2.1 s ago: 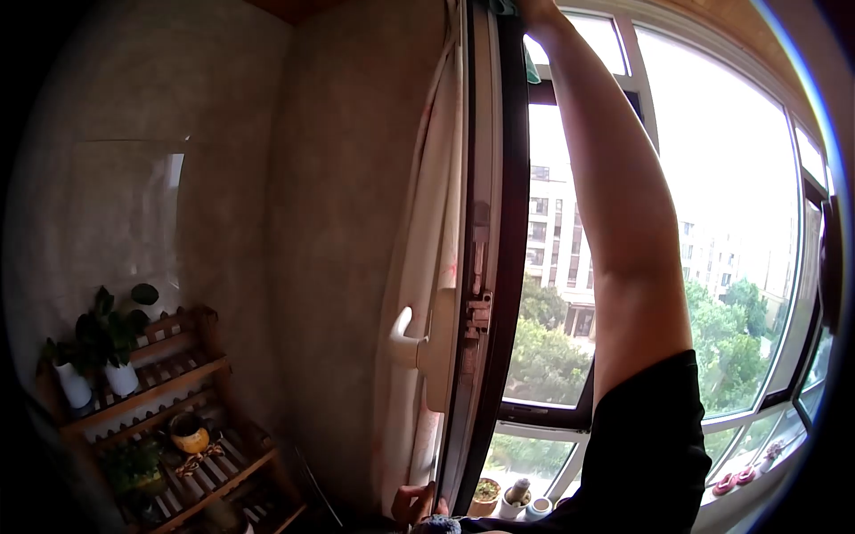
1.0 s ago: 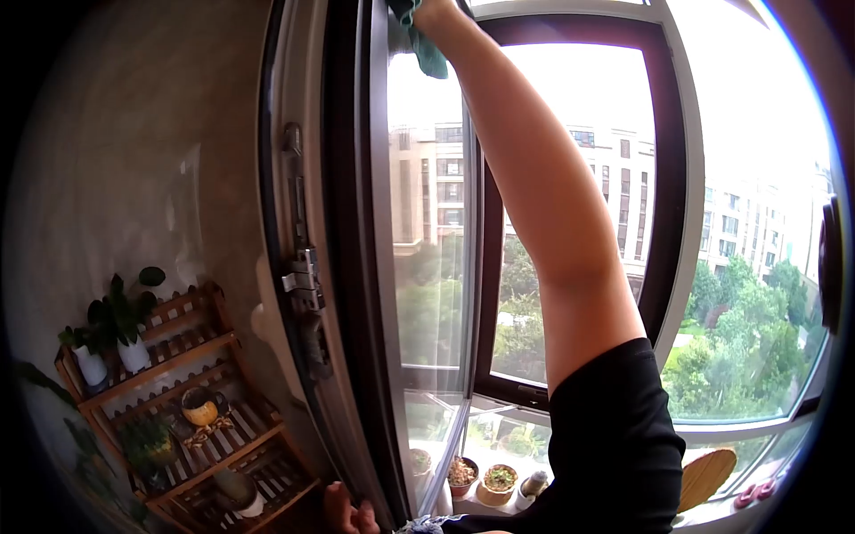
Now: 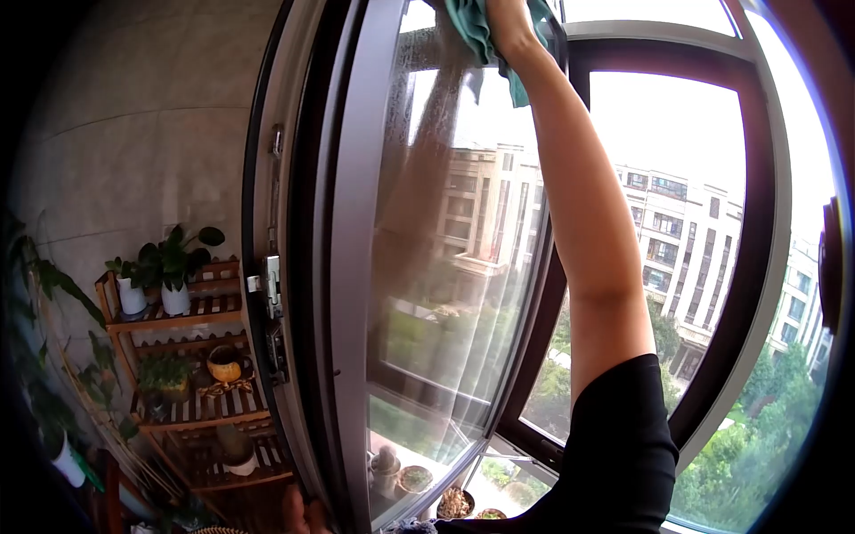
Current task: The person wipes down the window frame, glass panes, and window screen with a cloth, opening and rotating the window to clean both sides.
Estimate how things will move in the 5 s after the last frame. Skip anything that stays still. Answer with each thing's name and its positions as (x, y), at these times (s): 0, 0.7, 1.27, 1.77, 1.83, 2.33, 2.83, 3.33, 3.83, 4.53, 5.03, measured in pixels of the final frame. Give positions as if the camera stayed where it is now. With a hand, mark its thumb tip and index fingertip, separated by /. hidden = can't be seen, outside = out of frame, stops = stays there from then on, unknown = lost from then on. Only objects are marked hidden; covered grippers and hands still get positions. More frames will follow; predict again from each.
teal cleaning cloth: (484, 33) (551, 61) outside (374, 276) (377, 359) (372, 200) (546, 152) (506, 380) (527, 298) (433, 415) (459, 365)
dark-framed glass window sash: (421, 267) (419, 236) (431, 236) (409, 272) (397, 258) (401, 281) (387, 290) (397, 306) (384, 304) (378, 310) (371, 328)
left hand: (313, 506)/(300, 495) (304, 504)/(291, 491) (306, 496)/(294, 478) (301, 495)/(290, 474) (299, 496)/(287, 474) (301, 495)/(286, 468) (293, 502)/(273, 478) (309, 501)/(313, 475) (289, 499)/(285, 473) (290, 496)/(291, 467) unknown
right hand: outside (562, 47)/(571, 53) outside (341, 335)/(334, 250) (346, 428)/(332, 379) (361, 141)/(391, 46) (542, 88)/(552, 70) (492, 383)/(514, 363) (525, 265)/(541, 243) (405, 459)/(391, 442) unknown

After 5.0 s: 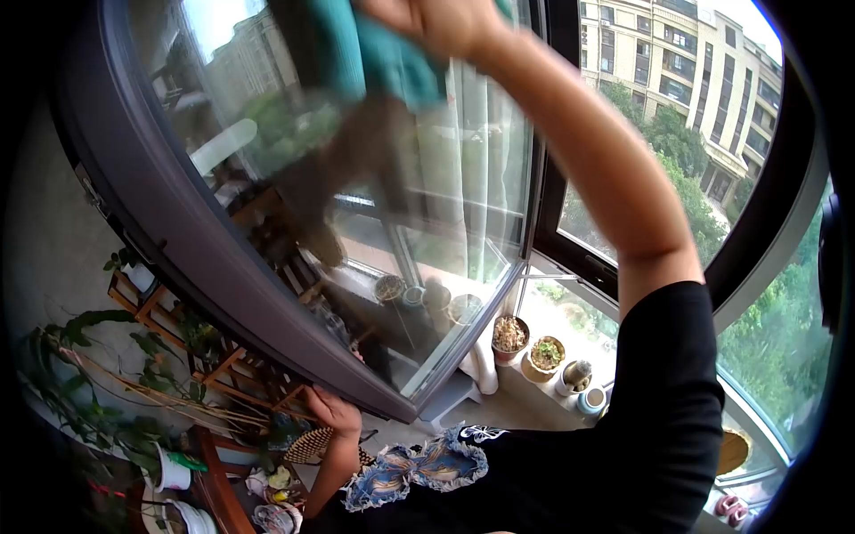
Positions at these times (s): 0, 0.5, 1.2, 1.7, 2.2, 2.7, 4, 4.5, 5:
teal cleaning cloth: (447, 170) (458, 85) (431, 119) (410, 147) (434, 317) outside hidden outside outside
dark-framed glass window sash: (345, 162) (344, 184) (350, 206) (354, 222) (338, 167) (343, 144) (343, 87) (345, 90) (340, 128)

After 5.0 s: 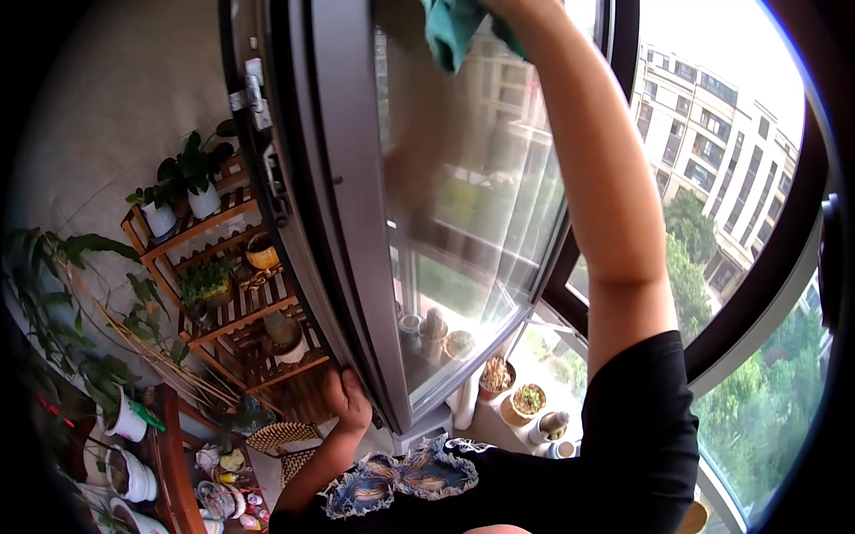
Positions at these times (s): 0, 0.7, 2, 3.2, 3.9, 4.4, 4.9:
teal cleaning cloth: (575, 30) (467, 142) (495, 329) (473, 442) (463, 274) (433, 359) (412, 273)
dark-framed glass window sash: (434, 149) (412, 184) (374, 282) (476, 300) (492, 213) (459, 177) (475, 129)

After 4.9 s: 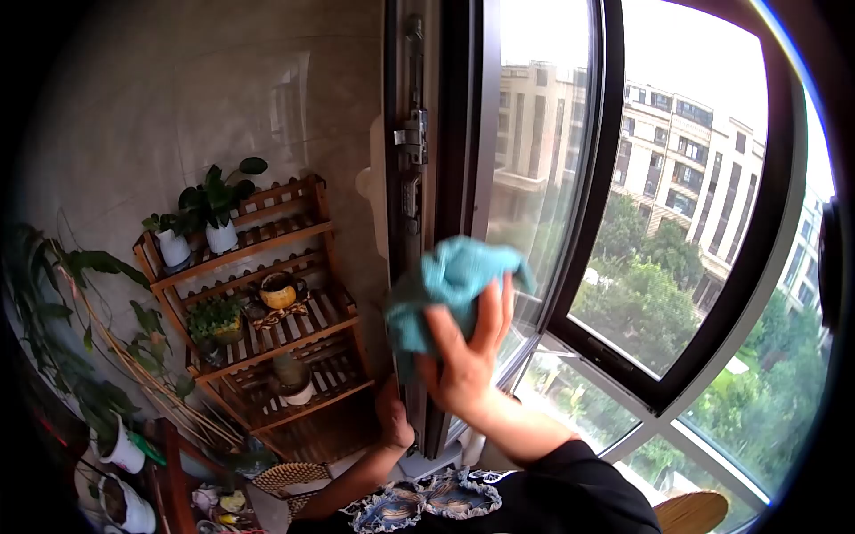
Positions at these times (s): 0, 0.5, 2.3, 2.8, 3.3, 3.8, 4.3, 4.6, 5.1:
teal cleaning cloth: (454, 287) (437, 128) (524, 29) (511, 274) (552, 4) (583, 228) (591, 177) (580, 234) (556, 313)
dark-framed glass window sash: (488, 174) (503, 174) (488, 200) (484, 169) (451, 170) (450, 200) (440, 217) (437, 241) (430, 281)
left hand: (392, 405)/(409, 369) (402, 406)/(416, 376) (421, 404)/(420, 379) (423, 409)/(411, 376) (407, 412)/(395, 387) (402, 421)/(392, 393) (409, 430)/(392, 400) unknown
right hand: (426, 343)/(425, 304) (439, 161)/(443, 66) outside (490, 312)/(498, 251) outside (579, 231)/(589, 211) (592, 160)/(608, 146) unknown

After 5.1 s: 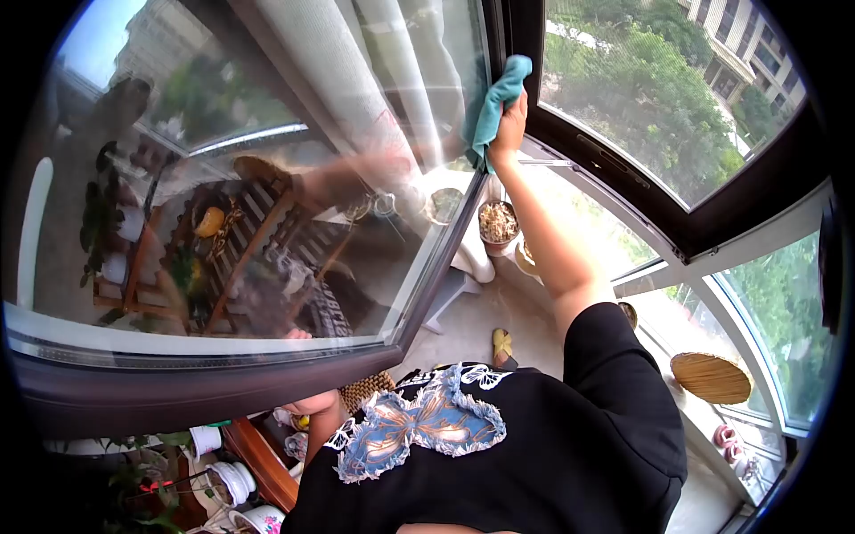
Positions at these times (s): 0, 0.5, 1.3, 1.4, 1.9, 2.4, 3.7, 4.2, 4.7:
teal cleaning cloth: (497, 107) (476, 199) (446, 321) (450, 324) (454, 333) (435, 327) (495, 306) (488, 277) (527, 189)
dark-framed glass window sash: (267, 154) (264, 237) (352, 257) (366, 261) (387, 260) (351, 189) (318, 226) stops
left hand: (288, 376)/(276, 333) (286, 363)/(271, 322) (349, 291)/(337, 251) (363, 286)/(357, 251) (386, 292)/(402, 258) (321, 291)/(352, 238) (485, 280)/(486, 268) (522, 331)/(533, 295) (231, 361)/(144, 395)
right hand: (494, 96)/(508, 76) (472, 194)/(488, 172) (449, 290)/(432, 297) (457, 294)/(436, 301) (463, 300)/(445, 303) (498, 324)/(443, 283) (569, 273)/(562, 257) (535, 261)/(490, 253) (589, 199)/(519, 135)

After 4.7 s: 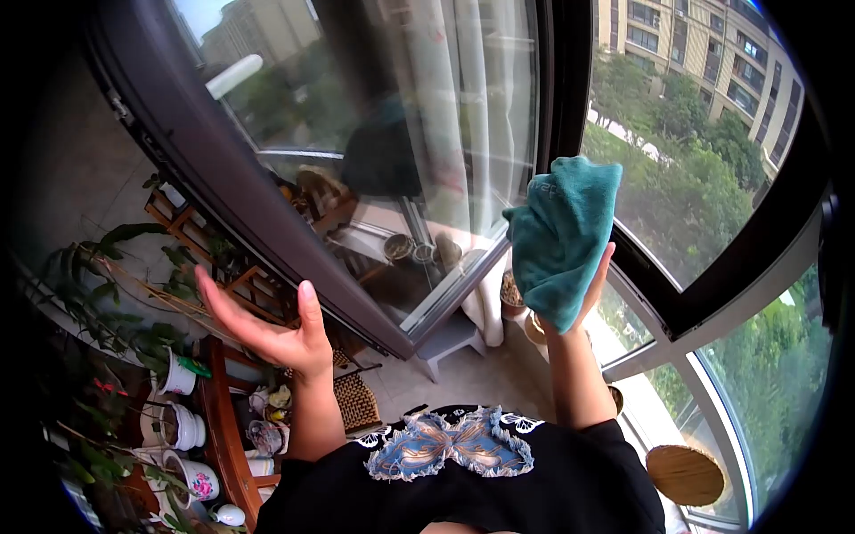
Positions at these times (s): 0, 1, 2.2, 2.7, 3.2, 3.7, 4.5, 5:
teal cleaning cloth: (564, 240) outside hidden hidden (529, 117) outside (364, 75) outside
dark-framed glass window sash: (361, 133) (302, 26) (294, 6) (320, 6) (344, 24) (320, 36) (314, 44) (325, 36)
left hand: (306, 276)/(209, 265) (296, 250)/(247, 218) (281, 251)/(239, 226) (276, 255)/(234, 224) (279, 256)/(236, 218) (286, 251)/(245, 218) (284, 247)/(244, 213) (296, 254)/(253, 220)

